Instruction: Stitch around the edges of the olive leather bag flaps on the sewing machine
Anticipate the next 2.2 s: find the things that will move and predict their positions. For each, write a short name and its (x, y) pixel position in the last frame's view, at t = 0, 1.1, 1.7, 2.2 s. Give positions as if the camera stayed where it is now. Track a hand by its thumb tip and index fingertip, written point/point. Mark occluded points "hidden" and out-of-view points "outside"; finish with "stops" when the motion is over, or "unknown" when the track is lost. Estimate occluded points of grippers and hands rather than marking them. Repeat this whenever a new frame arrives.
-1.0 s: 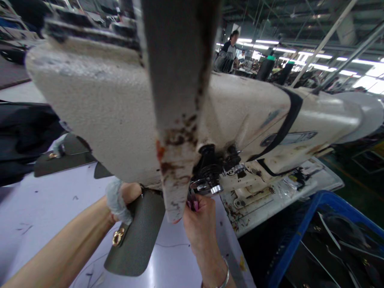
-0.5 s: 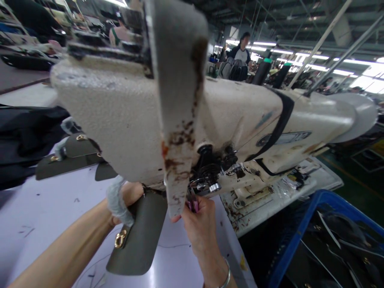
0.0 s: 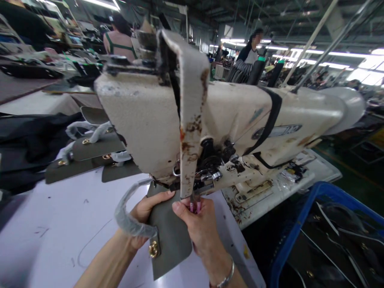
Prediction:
olive leather bag flap with wrapped handle: (168, 226) (169, 219) (169, 217) (173, 216)
pink thread snips: (194, 206) (197, 203) (196, 214) (205, 206)
left hand: (177, 195)/(177, 194) (172, 188)/(174, 184) (173, 191)/(175, 190) unknown
right hand: (174, 205)/(179, 216) (177, 198)/(184, 210) (179, 211)/(178, 206) (187, 207)/(181, 195)

